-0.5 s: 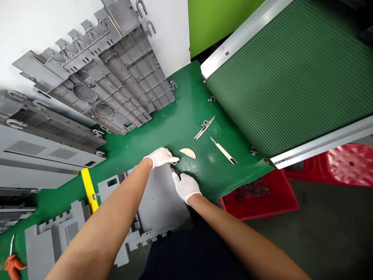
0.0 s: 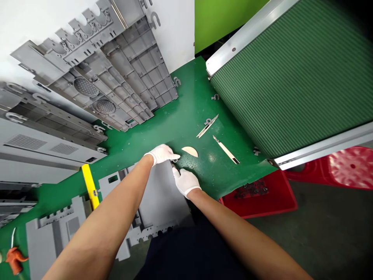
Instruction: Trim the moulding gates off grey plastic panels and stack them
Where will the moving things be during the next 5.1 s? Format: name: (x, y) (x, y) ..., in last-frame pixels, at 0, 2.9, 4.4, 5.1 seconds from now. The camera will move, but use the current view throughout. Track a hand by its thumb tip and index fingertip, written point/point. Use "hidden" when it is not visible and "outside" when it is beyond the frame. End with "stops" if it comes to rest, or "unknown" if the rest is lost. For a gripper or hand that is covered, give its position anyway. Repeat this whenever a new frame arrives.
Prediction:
grey plastic panel with vents: (149, 204) (147, 196) (155, 202) (154, 202)
red and black side cutters: (175, 169) (213, 192) (207, 192) (204, 189)
left hand: (180, 158)/(174, 161) (118, 203)/(113, 212) (210, 179)/(198, 182) (209, 179)/(198, 182)
right hand: (174, 169)/(179, 177) (214, 192)/(218, 202) (206, 196)/(209, 198) (203, 191)/(208, 197)

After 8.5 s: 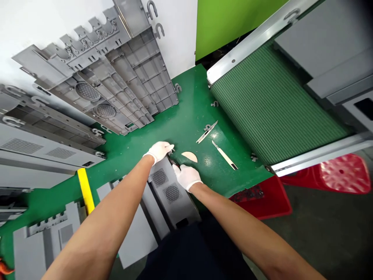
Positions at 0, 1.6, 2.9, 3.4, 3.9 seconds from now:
grey plastic panel with vents: (150, 212) (134, 227) outside outside outside
red and black side cutters: (176, 166) (206, 184) stops
cream utility knife: (225, 156) (209, 151) (71, 181) (78, 178) (84, 180)
left hand: (174, 146)/(171, 152) (24, 169)/(53, 175) outside/(11, 202) outside/(18, 199) outside/(11, 203)
right hand: (176, 166)/(182, 173) (205, 155)/(202, 160) outside/(58, 202) outside/(63, 199) (6, 235)/(69, 202)

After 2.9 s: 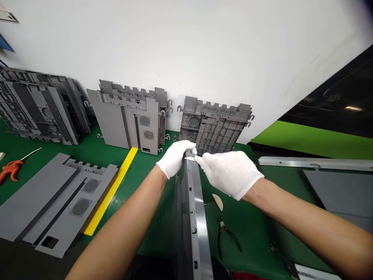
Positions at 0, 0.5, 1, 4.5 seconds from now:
grey plastic panel with vents: (192, 218) (195, 217) (198, 218) (248, 231)
cream utility knife: (201, 160) (203, 161) (205, 165) (267, 171)
left hand: (195, 144)/(196, 154) (198, 145)/(199, 154) (201, 145)/(200, 155) (178, 155)/(180, 158)
right hand: (201, 161)/(213, 168) (204, 165)/(216, 168) (207, 166)/(220, 171) (237, 176)/(246, 184)

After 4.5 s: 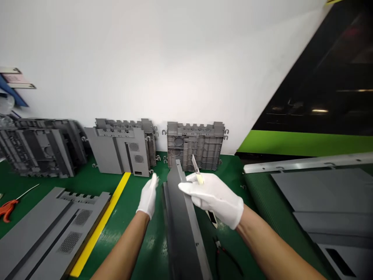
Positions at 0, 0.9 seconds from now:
grey plastic panel with vents: (185, 226) (165, 208)
cream utility knife: (200, 178) (173, 165)
left hand: (158, 174)/(163, 176) (168, 148)/(168, 162)
right hand: (178, 184)/(193, 190) (170, 162)/(180, 170)

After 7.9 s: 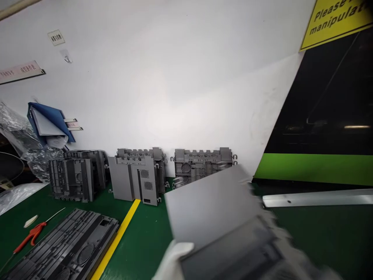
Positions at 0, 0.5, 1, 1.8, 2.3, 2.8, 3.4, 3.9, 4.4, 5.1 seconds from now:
grey plastic panel with vents: hidden (160, 279) (176, 274) (181, 271) (186, 274) (188, 275) (192, 276) (196, 277) (189, 275) outside
red and black side cutters: hidden hidden outside outside outside outside outside outside outside (218, 266)

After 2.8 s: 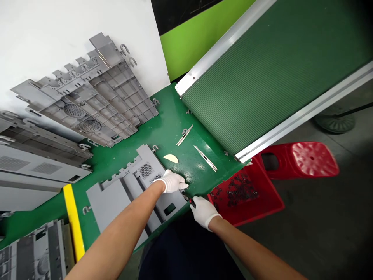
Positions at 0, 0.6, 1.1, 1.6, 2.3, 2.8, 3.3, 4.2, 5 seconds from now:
grey plastic panel with vents: (135, 199) (134, 199) (134, 199) (145, 193) (134, 216) (133, 215) (132, 217) (129, 212) (128, 202)
red and black side cutters: (191, 201) (189, 200) (199, 196) (213, 208) (158, 171) (157, 170) (157, 170) (154, 168) (222, 219)
left hand: (188, 186)/(179, 189) (189, 186)/(180, 189) (197, 174)/(190, 181) (160, 145)/(154, 150) (158, 158)/(151, 165) (158, 158)/(152, 164) (157, 158)/(155, 162) (149, 150)/(150, 156) (154, 215)/(157, 201)
right hand: (193, 206)/(193, 205) (189, 204)/(193, 204) (199, 201)/(202, 204) (210, 214)/(209, 217) (153, 171)/(161, 178) (152, 169)/(161, 178) (153, 167)/(163, 176) (153, 168)/(162, 175) (222, 210)/(221, 227)

